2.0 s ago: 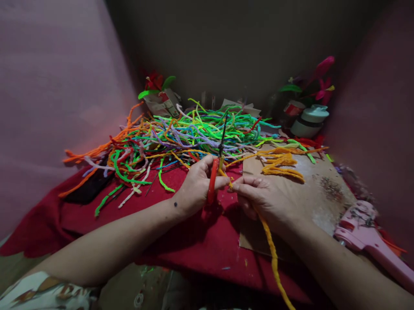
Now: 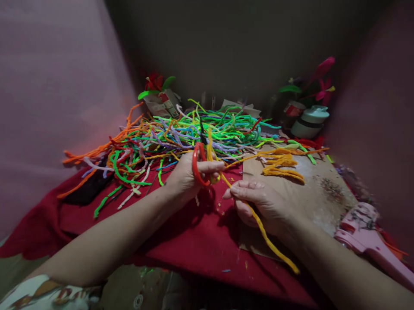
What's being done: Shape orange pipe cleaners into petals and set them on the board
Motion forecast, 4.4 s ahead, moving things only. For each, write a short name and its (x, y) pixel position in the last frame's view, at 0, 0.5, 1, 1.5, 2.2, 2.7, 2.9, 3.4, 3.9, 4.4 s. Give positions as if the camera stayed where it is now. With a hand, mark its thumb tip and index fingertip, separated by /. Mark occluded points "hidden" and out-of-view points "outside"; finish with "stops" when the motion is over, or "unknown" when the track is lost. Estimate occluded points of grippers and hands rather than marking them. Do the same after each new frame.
red and yellow handled scissors: (204, 149) (166, 132) (206, 154) (186, 181) (176, 181) stops
orange pipe cleaner: (249, 208) (224, 179) (243, 206) (256, 191) (250, 189) (248, 188) (245, 184) (250, 169) (243, 171) (243, 175)
left hand: (226, 164)/(220, 165) (194, 140)/(184, 138) (229, 166)/(218, 167) (180, 184)/(177, 185) (243, 166)/(242, 170) (255, 167)/(249, 172) (264, 172)/(257, 179) (254, 166)/(248, 165) (243, 170)/(238, 177) (244, 175)/(240, 182)
right hand: (231, 188)/(227, 197) (233, 193)/(228, 201) (230, 190)/(219, 199) (248, 174)/(237, 173) (245, 181)/(243, 175) (239, 187)/(233, 186) (237, 192)/(230, 184) (240, 181)/(239, 179) (246, 171)/(243, 174) (245, 170)/(244, 177)

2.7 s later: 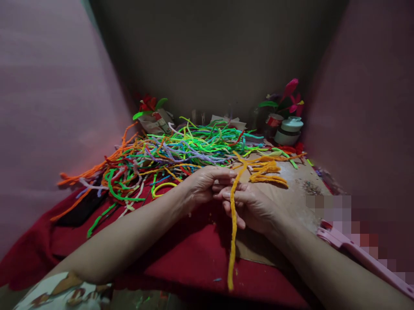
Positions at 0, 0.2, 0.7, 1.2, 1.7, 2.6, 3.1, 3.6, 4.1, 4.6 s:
orange pipe cleaner: (233, 196) (230, 193) (232, 179) (227, 180) (228, 184) (223, 178) (216, 172) (215, 169) (211, 166) (208, 164)
left hand: (237, 176)/(234, 182) (245, 180)/(241, 187) (234, 176)/(230, 175) (227, 180)/(223, 187) (228, 184)/(226, 191) (230, 186)/(229, 184) (224, 176)/(224, 179) (224, 175)/(222, 183) (221, 171)/(215, 181) (215, 164)/(208, 172)
right hand: (223, 196)/(219, 195) (223, 201)/(217, 194) (223, 190)/(224, 188) (230, 180)/(228, 183) (229, 179)/(229, 186) (221, 188)/(223, 200) (225, 187)/(216, 199) (223, 187)/(222, 202) (220, 194)/(226, 198) (224, 191)/(217, 191)

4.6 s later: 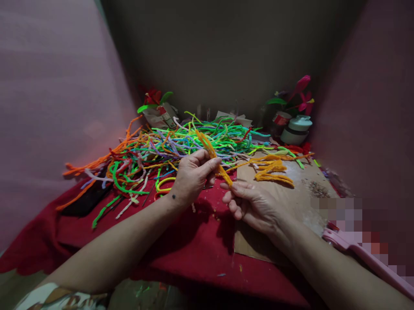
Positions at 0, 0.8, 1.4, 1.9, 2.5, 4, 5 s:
orange pipe cleaner: (215, 160) (219, 165) (219, 166) (226, 172) (230, 173) (236, 175) (225, 179)
left hand: (223, 160)/(215, 168) (225, 164)/(220, 170) (228, 173)/(219, 178) (234, 179)/(227, 184) (229, 182)/(231, 185) (232, 186)/(225, 195) (223, 179)/(219, 183)
right hand: (230, 188)/(223, 188) (226, 190)/(221, 193) (226, 192)/(221, 197) (228, 189)/(227, 193) (230, 185)/(232, 191) (232, 196)/(229, 203) (229, 189)/(227, 192)

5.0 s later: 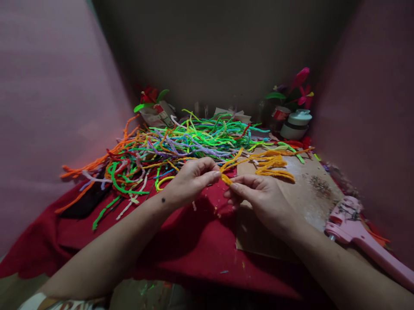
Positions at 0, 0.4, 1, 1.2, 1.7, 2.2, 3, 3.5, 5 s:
orange pipe cleaner: (225, 176) (224, 179) (231, 197) (232, 199) (227, 198) (233, 202) (230, 196) (239, 185) (236, 184)
left hand: (223, 176)/(219, 180) (221, 179)/(218, 184) (226, 182)/(223, 188) (226, 185)/(223, 190) (231, 184)/(225, 186) (232, 183)/(227, 188) (230, 180)/(227, 184) (230, 181)/(234, 176) (226, 191)/(226, 194)
right hand: (229, 185)/(227, 189) (233, 184)/(228, 180) (227, 191)/(228, 199) (227, 192)/(226, 199) (228, 189)/(229, 198) (227, 189)/(228, 195) (223, 191)/(222, 196) (233, 181)/(232, 183) (232, 192)/(229, 185)

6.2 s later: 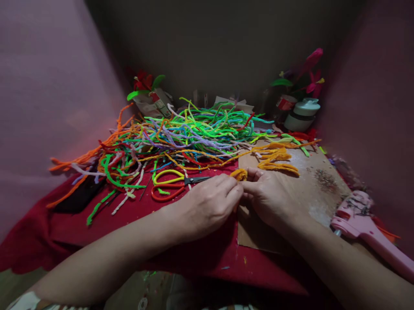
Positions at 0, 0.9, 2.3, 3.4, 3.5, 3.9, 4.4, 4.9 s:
orange pipe cleaner: (239, 176) (241, 175) (243, 171) (231, 158) (231, 157) (231, 161) (227, 169) (230, 167)
left hand: (233, 197)/(238, 197) (241, 195)/(231, 192) (236, 185)/(235, 191) (226, 170)/(219, 172) (228, 172)/(221, 174) (233, 181)/(225, 179) (230, 184)/(226, 178) (234, 181)/(234, 182)
right hand: (236, 189)/(236, 178) (234, 183)/(234, 180) (237, 175)/(238, 180) (235, 175)/(239, 186) (239, 169)/(241, 174) (241, 169)/(242, 170) (232, 185)/(228, 183) (236, 174)/(237, 177)

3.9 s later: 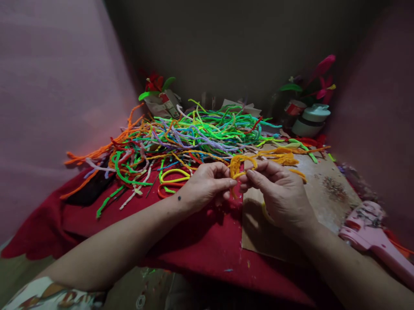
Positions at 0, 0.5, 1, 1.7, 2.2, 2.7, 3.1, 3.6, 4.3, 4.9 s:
orange pipe cleaner: (239, 164) (234, 171) (237, 170) (246, 188) (247, 186) (244, 181) (245, 173) (234, 186) (232, 193) (235, 188)
left hand: (240, 183)/(232, 181) (237, 186)/(233, 180) (240, 183)/(241, 184) (244, 207)/(249, 205) (237, 208)/(252, 195) (247, 192)/(242, 201) (244, 188)/(238, 190) (235, 177)/(237, 180) (230, 185)/(228, 191) (233, 180)/(231, 184)
right hand: (249, 171)/(250, 173) (239, 187)/(235, 185) (243, 177)/(244, 179) (247, 171)/(253, 180) (252, 173)/(256, 176) (248, 172)/(250, 179) (241, 178)/(236, 179) (232, 187)/(235, 201) (233, 195)/(235, 208) (233, 192)/(236, 207)

